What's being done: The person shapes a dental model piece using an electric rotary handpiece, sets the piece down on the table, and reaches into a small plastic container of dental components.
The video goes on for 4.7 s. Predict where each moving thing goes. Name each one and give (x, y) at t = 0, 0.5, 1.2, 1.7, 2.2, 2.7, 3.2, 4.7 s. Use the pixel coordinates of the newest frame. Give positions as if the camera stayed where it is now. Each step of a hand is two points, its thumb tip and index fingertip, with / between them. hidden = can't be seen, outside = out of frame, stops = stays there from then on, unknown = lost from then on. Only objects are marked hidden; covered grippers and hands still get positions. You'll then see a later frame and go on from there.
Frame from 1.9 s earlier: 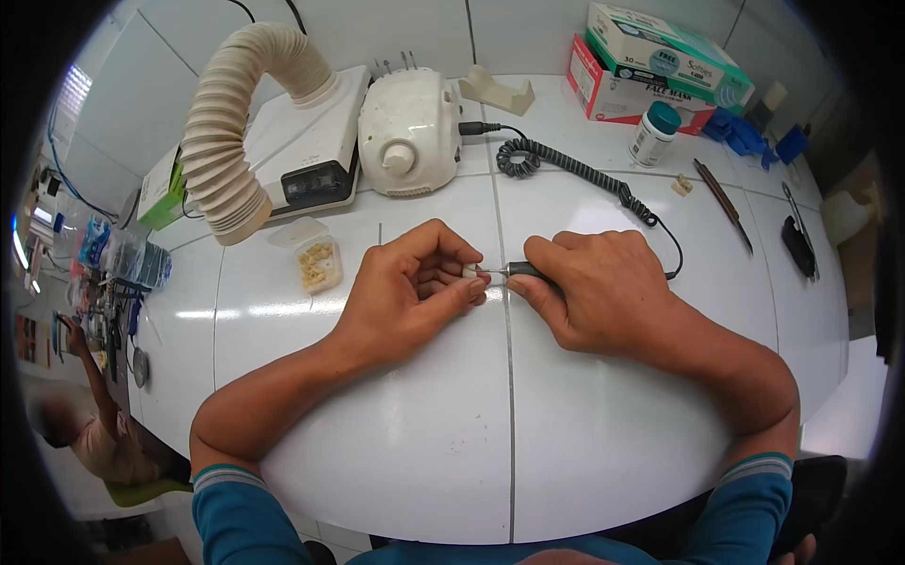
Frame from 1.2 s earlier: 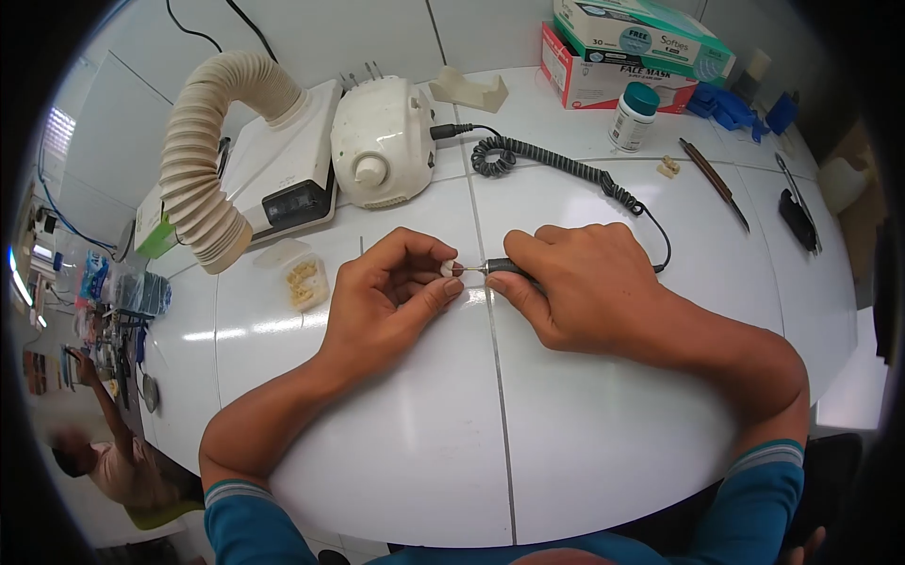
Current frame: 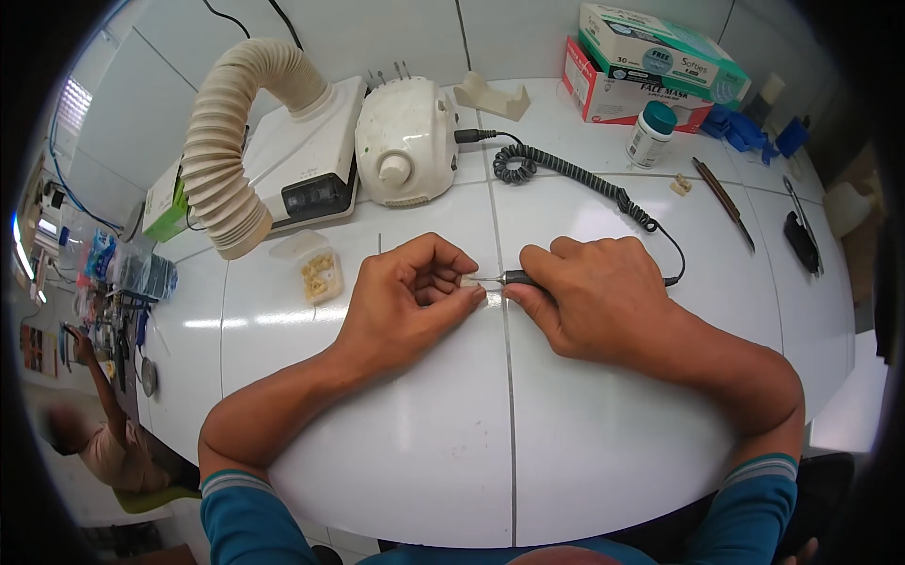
small ivory dental model piece: (468, 281) (468, 283) (466, 282) (469, 285) (467, 285) (469, 285) (462, 264) (466, 266)
black corded rotary handpiece: (520, 278) (519, 279) (520, 280) (520, 281) (520, 282) (523, 282) (528, 261) (523, 270)
left hand: (480, 291)/(470, 275) (479, 296)/(468, 275) (475, 297)/(464, 276) (479, 300)/(466, 280) (477, 297)/(464, 280) (475, 297)/(470, 278) (458, 279)/(457, 246) (465, 289)/(475, 254)

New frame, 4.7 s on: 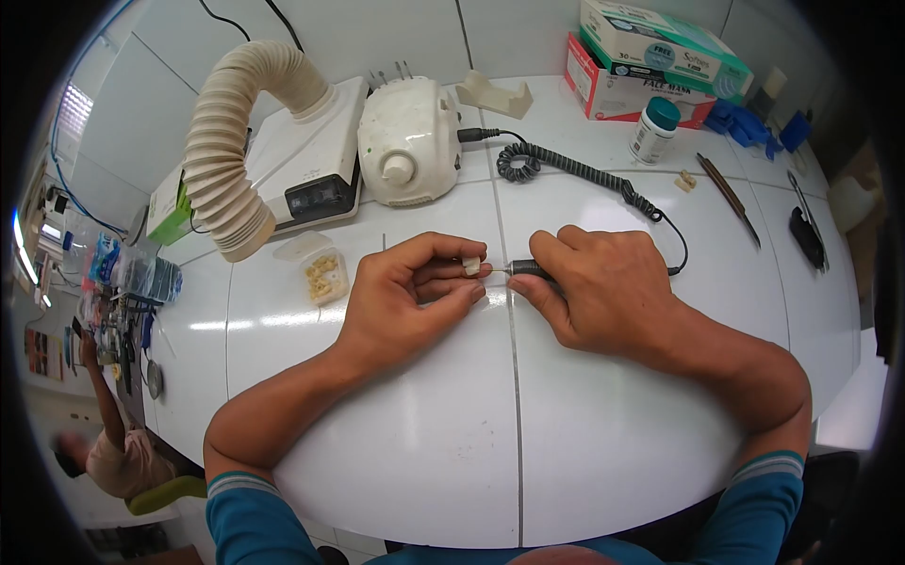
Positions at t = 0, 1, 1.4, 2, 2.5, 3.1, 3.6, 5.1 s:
left hand: (471, 288)/(480, 253) (479, 290)/(477, 266) (478, 293)/(473, 270) (480, 292)/(474, 273) stops

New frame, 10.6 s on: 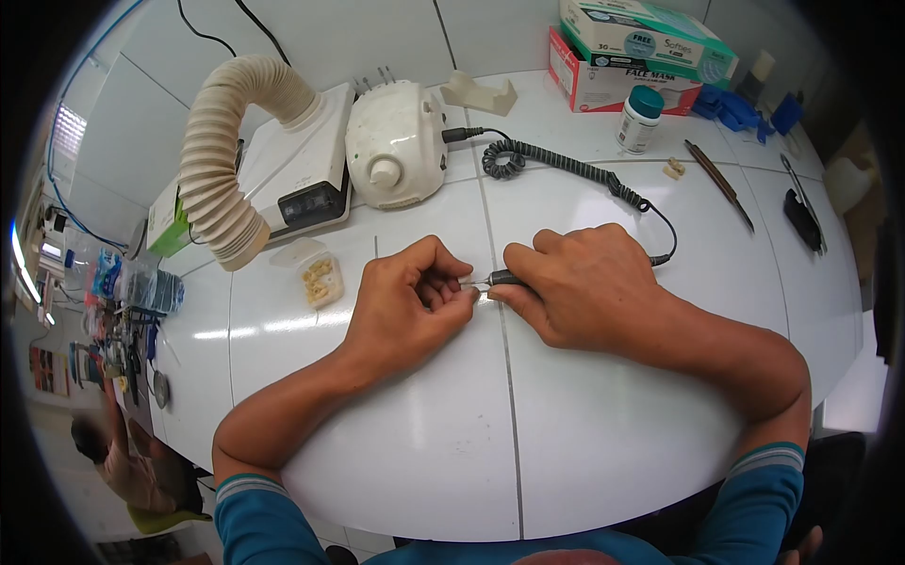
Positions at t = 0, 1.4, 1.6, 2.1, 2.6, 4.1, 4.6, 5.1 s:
small ivory dental model piece: (465, 282) (465, 283) (464, 284) (465, 282) (465, 283) (465, 282) (462, 278) (453, 268)
left hand: (469, 295)/(459, 280) (469, 297)/(458, 281) (469, 295)/(459, 280) (472, 296)/(460, 280) (471, 298)/(458, 281) (472, 296)/(458, 281) (471, 292)/(456, 275) (464, 283)/(452, 261)

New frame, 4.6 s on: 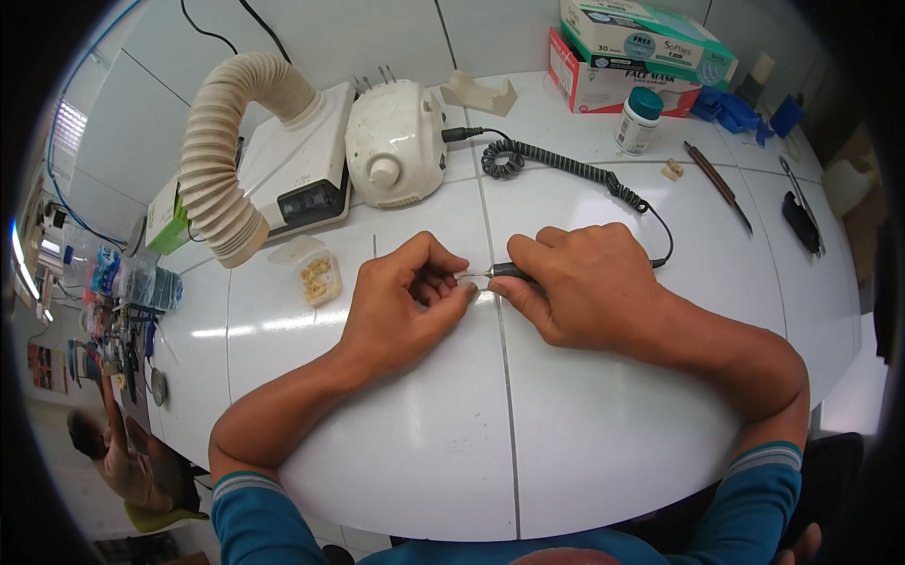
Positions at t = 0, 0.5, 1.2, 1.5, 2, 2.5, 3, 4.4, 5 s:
small ivory dental model piece: (461, 277) (452, 267) (451, 261) (452, 265) (454, 271) (459, 275) stops
black corded rotary handpiece: (509, 271) (513, 264) (513, 253) (511, 258) (509, 265) stops
left hand: (469, 291)/(454, 274) (462, 282)/(451, 260) (451, 271)/(446, 259) (456, 278)/(446, 255) (461, 288)/(457, 259) (460, 289)/(457, 267) (459, 290)/(457, 267) (465, 291)/(460, 268) (467, 291)/(461, 269)

